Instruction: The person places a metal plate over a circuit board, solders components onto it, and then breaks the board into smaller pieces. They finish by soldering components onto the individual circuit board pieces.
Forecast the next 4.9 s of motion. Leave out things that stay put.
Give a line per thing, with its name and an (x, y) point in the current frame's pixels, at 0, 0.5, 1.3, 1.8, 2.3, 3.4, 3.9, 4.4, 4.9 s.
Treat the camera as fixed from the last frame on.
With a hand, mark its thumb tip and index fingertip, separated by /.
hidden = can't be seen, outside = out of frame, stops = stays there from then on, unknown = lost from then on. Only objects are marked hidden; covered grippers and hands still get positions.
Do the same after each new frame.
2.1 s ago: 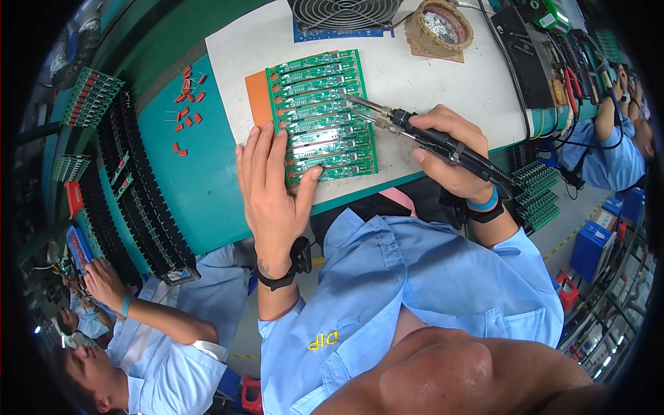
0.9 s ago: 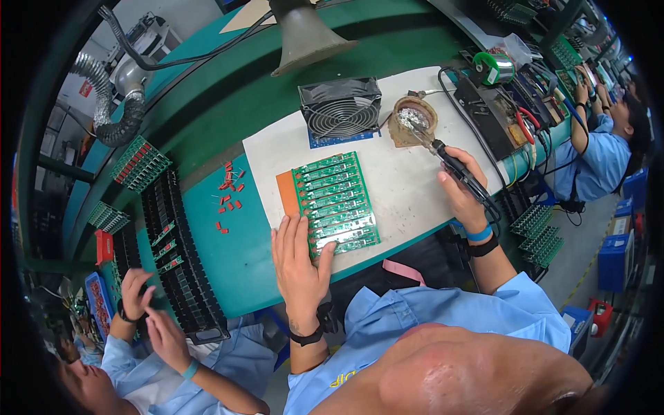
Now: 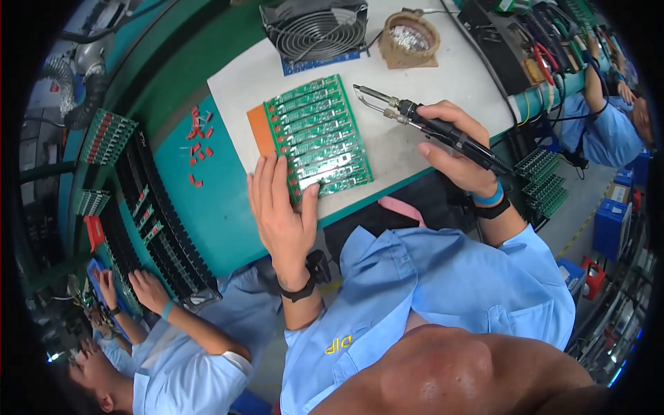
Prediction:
black soldering iron with solder feeder: (436, 129) (417, 137) (412, 132) (420, 124) (411, 124) (468, 93) (454, 95) (458, 95) (461, 98)
large green circuit board panel: (319, 138) (319, 138) (319, 138) (319, 138) (319, 138) (319, 138) (315, 138) (330, 160) (333, 160)
orange plate with black foam strips: (300, 142) (300, 142) (300, 142) (300, 142) (300, 142) (300, 142) (300, 146) (306, 156) (314, 166)
right hand: (421, 147)/(417, 113) (409, 154)/(400, 123) (405, 151)/(393, 121) (410, 143)/(400, 112) (403, 139)/(390, 110) (450, 103)/(460, 72) (439, 106)/(445, 77) (443, 102)/(448, 74) (446, 107)/(452, 80)

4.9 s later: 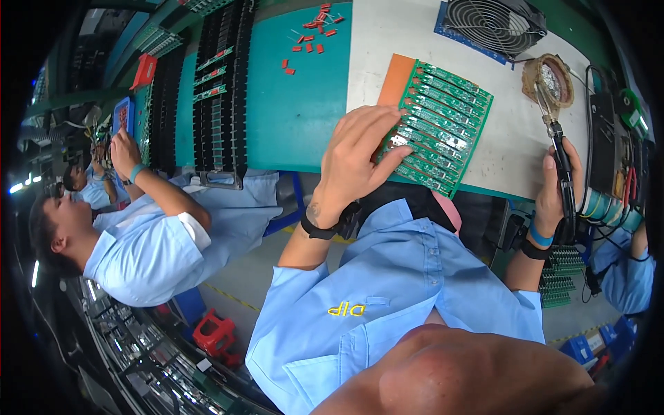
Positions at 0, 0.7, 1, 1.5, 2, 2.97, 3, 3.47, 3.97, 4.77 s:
black soldering iron with solder feeder: (561, 158) (528, 172) (524, 166) (522, 162) (567, 165) (573, 144) (573, 146) (570, 152) (563, 152) (566, 146)
large green circuit board panel: (436, 127) (432, 127) (431, 128) (431, 128) (431, 128) (437, 120) (437, 120) (360, 68) (338, 18) hidden
left hand: (404, 147)/(396, 114) (395, 144)/(391, 117) (393, 145)/(391, 117) (395, 145)/(391, 118) (396, 145)/(391, 118) (414, 122)/(396, 115) (416, 122)/(399, 116) (316, 81)/(310, 80) (290, 20)/(299, 25) (211, 110)/(193, 80)
right hand: (547, 155)/(563, 138) (512, 183)/(525, 152) (510, 176)/(520, 144) (508, 173)/(518, 141) (541, 160)/(557, 138) (562, 148)/(576, 132) (563, 149)/(577, 133) (557, 157)/(574, 140) (551, 153)/(568, 137) (555, 144)/(568, 128)

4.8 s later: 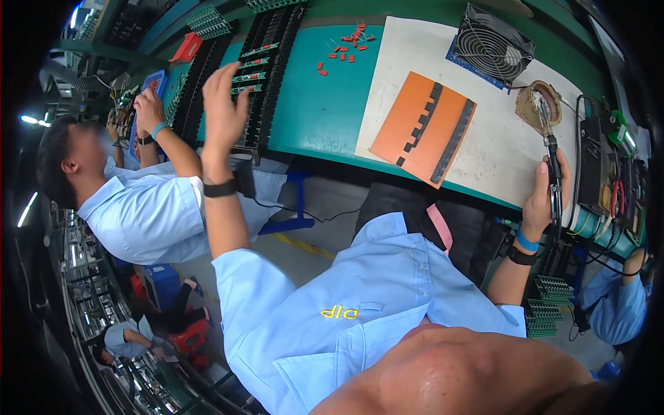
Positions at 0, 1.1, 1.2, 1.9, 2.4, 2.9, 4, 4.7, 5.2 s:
black soldering iron with solder feeder: (553, 166) (553, 168) (553, 167) (519, 171) (448, 163) (475, 175) (462, 190) (457, 195) (465, 197)
narrow green circuit board strip: (247, 89) (250, 85) (249, 84) (328, 108) (389, 118) (388, 117) (399, 128) stops
left hand: (247, 92)/(241, 60) (237, 83)/(250, 49) (238, 83)/(249, 50) (313, 111)/(320, 83) (375, 124)/(386, 107) (382, 122)/(400, 114) (392, 134)/(409, 127) stops
right hand: (543, 164)/(555, 151) (543, 164)/(556, 152) (543, 164)/(555, 152) (506, 172)/(519, 153) (431, 185)/(441, 148) (459, 195)/(474, 164) (453, 202)/(456, 177) (448, 207)/(452, 184) (455, 207)/(461, 184)

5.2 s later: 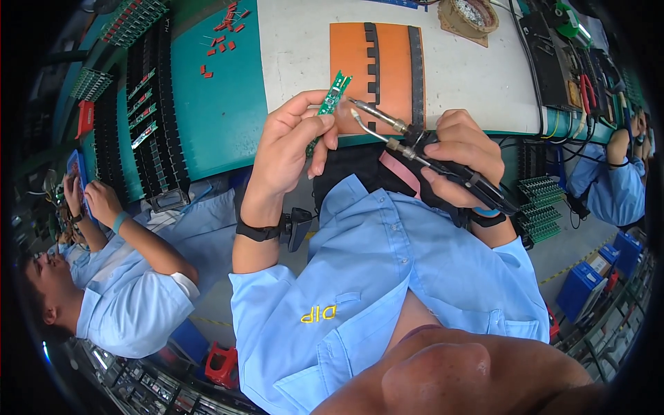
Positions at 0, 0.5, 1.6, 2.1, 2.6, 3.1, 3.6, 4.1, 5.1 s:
black soldering iron with solder feeder: (436, 158) (504, 77) (504, 81) (476, 119) (435, 158) (431, 159) (441, 154) (434, 160) (442, 155)
narrow green circuit board strip: (330, 102) (297, 27) (283, 13) stops
narrow green circuit board strip: (144, 135) (144, 135) (133, 139) (281, 91) (342, 88) (345, 91) (343, 92) (347, 93) (348, 96)
left hand: (325, 114)/(342, 96) (300, 37)/(289, 26) (138, 136)/(133, 121) (275, 100)/(279, 80) (332, 100)/(351, 85) (337, 102)/(350, 91) (334, 103)/(349, 90) (341, 104)/(355, 92) (341, 106)/(353, 95)
right hand: (427, 170)/(428, 147) (485, 79)/(501, 57) (485, 81)/(499, 60) (454, 131)/(473, 97) (427, 168)/(428, 148) (428, 170)/(423, 148) (432, 168)/(435, 146) (429, 171)/(429, 151) (434, 166)/(436, 147)

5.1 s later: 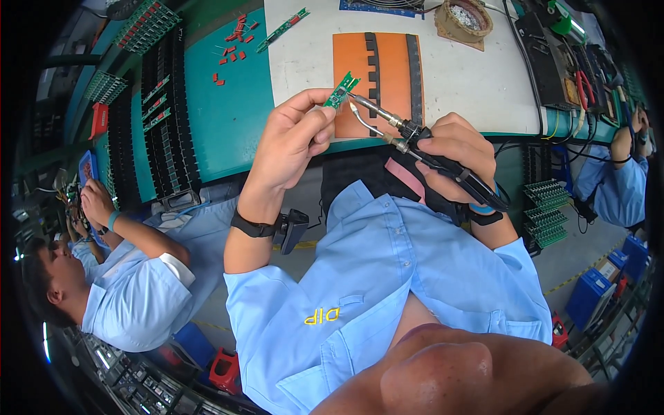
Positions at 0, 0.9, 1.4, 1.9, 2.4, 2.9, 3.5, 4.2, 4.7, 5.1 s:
black soldering iron with solder feeder: (431, 151) (466, 119) (492, 82) (494, 81) (490, 76) (489, 76) (493, 78) (430, 142) stops
narrow green circuit board strip: (336, 98) (333, 96) (295, 36) (285, 19) stops
narrow green circuit board strip: (157, 119) (157, 119) (157, 119) (157, 119) (157, 117) (155, 105) (288, 76) (337, 89) stops
left hand: (330, 108)/(343, 98) (327, 107)/(337, 95) (287, 44)/(286, 28) (268, 31)/(261, 19) (157, 127)/(154, 109) (153, 120)/(149, 103) (284, 91)/(287, 69) (329, 104)/(344, 90) (331, 103)/(348, 91) (333, 103)/(349, 91)
right hand: (424, 164)/(422, 142) (454, 126)/(460, 98) (473, 81)/(486, 58) (477, 83)/(488, 61) (473, 81)/(484, 59) (472, 79)/(483, 57) (476, 80)/(488, 58) (424, 156)/(421, 128) stops

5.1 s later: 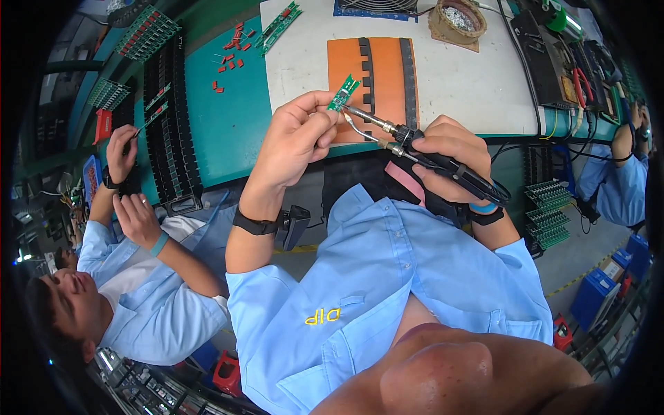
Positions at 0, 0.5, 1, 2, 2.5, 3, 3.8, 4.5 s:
black soldering iron with solder feeder: (425, 154) (432, 151) (427, 152) (434, 158) (437, 153) (435, 154) (505, 81) (490, 97)
narrow green circuit board strip: (339, 100) (340, 100) (340, 100) (339, 103) (339, 104) (338, 105) (330, 101) (278, 35)
left hand: (332, 114)/(349, 101) (334, 112)/(347, 100) (334, 114)/(347, 102) (333, 114)/(346, 104) (331, 114)/(344, 106) (331, 116)/(344, 109) (321, 113)/(330, 99) (268, 43)/(264, 30)
right hand: (419, 168)/(415, 142) (425, 168)/(422, 140) (422, 169)/(418, 142) (426, 173)/(424, 148) (429, 168)/(427, 142) (427, 168)/(425, 145) (477, 91)/(490, 68) (469, 91)/(484, 69)

